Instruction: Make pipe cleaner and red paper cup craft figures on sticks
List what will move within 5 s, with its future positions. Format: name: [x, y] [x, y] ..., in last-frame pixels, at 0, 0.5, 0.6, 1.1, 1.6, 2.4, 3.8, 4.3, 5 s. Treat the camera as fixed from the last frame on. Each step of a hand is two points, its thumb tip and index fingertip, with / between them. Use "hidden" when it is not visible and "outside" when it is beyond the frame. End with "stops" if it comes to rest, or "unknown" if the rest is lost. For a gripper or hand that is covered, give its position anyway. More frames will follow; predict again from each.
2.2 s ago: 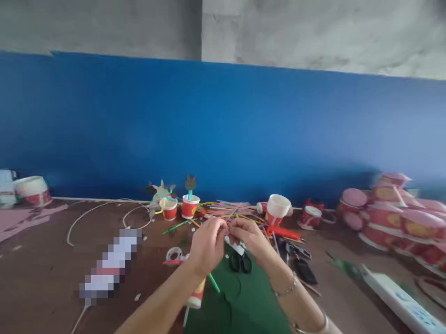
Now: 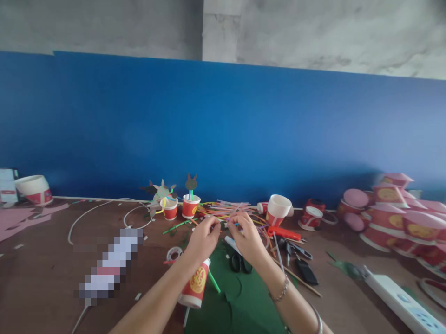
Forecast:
left hand: [220, 224]/[220, 232] [221, 226]/[220, 233] [220, 225]/[220, 233] [225, 226]/[224, 234] [227, 227]/[226, 233] [209, 227]/[211, 232] [216, 226]/[218, 232] stops
right hand: [230, 222]/[230, 228] [229, 225]/[227, 228] [229, 226]/[225, 227] [227, 223]/[228, 233] [230, 219]/[233, 232] [225, 234]/[226, 232] [224, 228]/[220, 231] [224, 229]/[218, 234] [225, 232]/[221, 238]

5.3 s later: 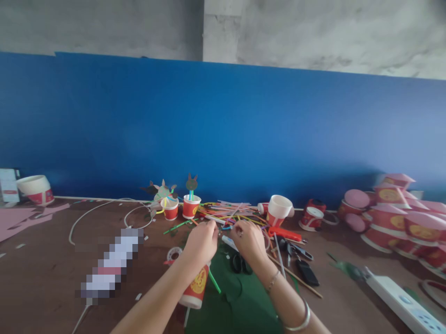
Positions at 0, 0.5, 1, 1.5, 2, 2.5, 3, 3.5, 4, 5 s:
red paper cup figure with green head and straw arms: [197, 285] [197, 285] [197, 285] [197, 285] [194, 295] [192, 304] [195, 293] [198, 278] [198, 281] [204, 283]
left hand: [214, 230]/[216, 234] [207, 229]/[209, 232] [210, 229]/[211, 233] [220, 232]/[219, 238] [217, 277]/[217, 260] [206, 271]/[211, 269] [207, 258]/[208, 263] [213, 259]/[217, 258] [215, 256]/[214, 263] [220, 262]/[220, 271]
right hand: [236, 229]/[234, 236] [227, 238]/[228, 237] [227, 236]/[227, 233] [223, 226]/[224, 235] [226, 229]/[227, 236] [234, 243]/[233, 255] [228, 252]/[228, 264] [238, 248]/[235, 255] [231, 251]/[231, 259] [229, 251]/[225, 247]

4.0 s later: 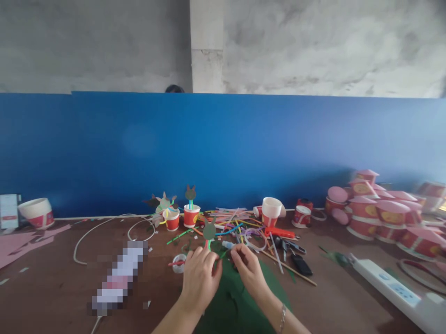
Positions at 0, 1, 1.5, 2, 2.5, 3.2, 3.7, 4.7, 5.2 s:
red paper cup figure with green head and straw arms: [203, 276] [209, 275] [208, 275] [209, 276] [210, 275] [209, 275] [210, 276] [213, 269] [214, 270]
left hand: [217, 257]/[217, 264] [222, 262]/[223, 270] [221, 261]/[222, 269] [221, 261]/[222, 269] [219, 261]/[222, 262] [218, 260]/[222, 265] [221, 261]/[224, 268] [226, 266]/[230, 272] [226, 266]/[230, 272]
right hand: [231, 250]/[232, 258] [229, 251]/[226, 248] [230, 250]/[233, 251] [231, 250]/[234, 252] [232, 249]/[235, 251] [233, 249]/[236, 254] [231, 249]/[235, 250] [230, 250]/[232, 243] [231, 248]/[235, 254]

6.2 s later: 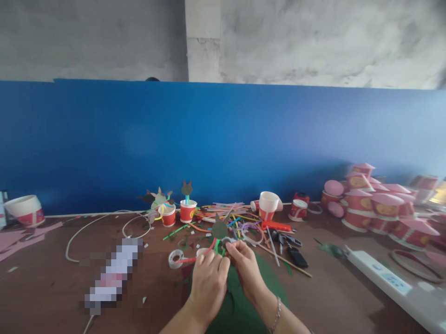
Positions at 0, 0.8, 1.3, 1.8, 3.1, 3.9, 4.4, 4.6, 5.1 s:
red paper cup figure with green head and straw arms: [210, 264] [211, 265] [212, 265] [212, 265] [212, 265] [212, 265] [217, 253] [226, 253] [225, 255]
left hand: [223, 261]/[227, 268] [223, 263]/[228, 270] [224, 265]/[229, 272] [223, 264]/[229, 268] [224, 263]/[229, 271] [224, 264]/[229, 270] [218, 243]/[225, 239] [224, 244]/[231, 237] [216, 241]/[217, 233]
right hand: [227, 243]/[230, 252] [227, 243]/[233, 241] [228, 244]/[237, 243] [224, 244]/[228, 256] [225, 242]/[229, 256] [225, 243]/[229, 258] [220, 269]/[213, 242] [219, 269]/[216, 243] [228, 269]/[222, 248]

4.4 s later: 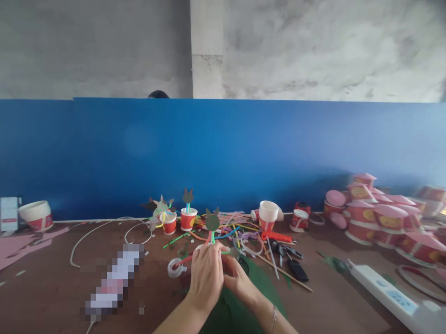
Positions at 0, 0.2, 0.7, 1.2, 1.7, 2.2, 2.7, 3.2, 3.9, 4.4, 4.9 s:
red paper cup figure with green head and straw arms: [215, 263] [224, 263] [223, 266] [220, 269] [218, 272] [222, 272] [221, 269] [212, 250] [210, 249] [212, 251] [214, 253]
left hand: [216, 253]/[223, 249] [222, 253]/[229, 247] [214, 251]/[216, 242] [210, 243]/[217, 240] [212, 243]/[213, 246] [219, 250]/[223, 249] [211, 240]/[218, 239] [216, 244]/[214, 231] [212, 240]/[211, 228] [216, 243]/[216, 231] [219, 246]/[218, 232]
right hand: [218, 280]/[212, 252] [217, 280]/[214, 252] [226, 279]/[220, 258] [224, 279]/[217, 257] [221, 283]/[215, 258] [220, 274]/[216, 254] [220, 271]/[218, 249] [214, 273]/[214, 263] [215, 287]/[219, 293] stops

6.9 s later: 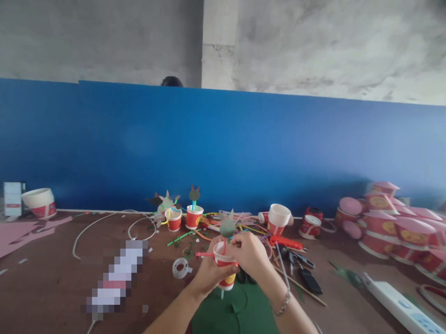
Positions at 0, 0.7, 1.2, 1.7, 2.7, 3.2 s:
red paper cup figure with green head and straw arms: [225, 264] [224, 258] [221, 254] [219, 254] [216, 250] [224, 251]
right hand: [232, 246]/[232, 255] [237, 240]/[239, 253] [220, 265]/[208, 264] [220, 258]/[211, 255] [240, 251]/[252, 265] [225, 261]/[228, 268]

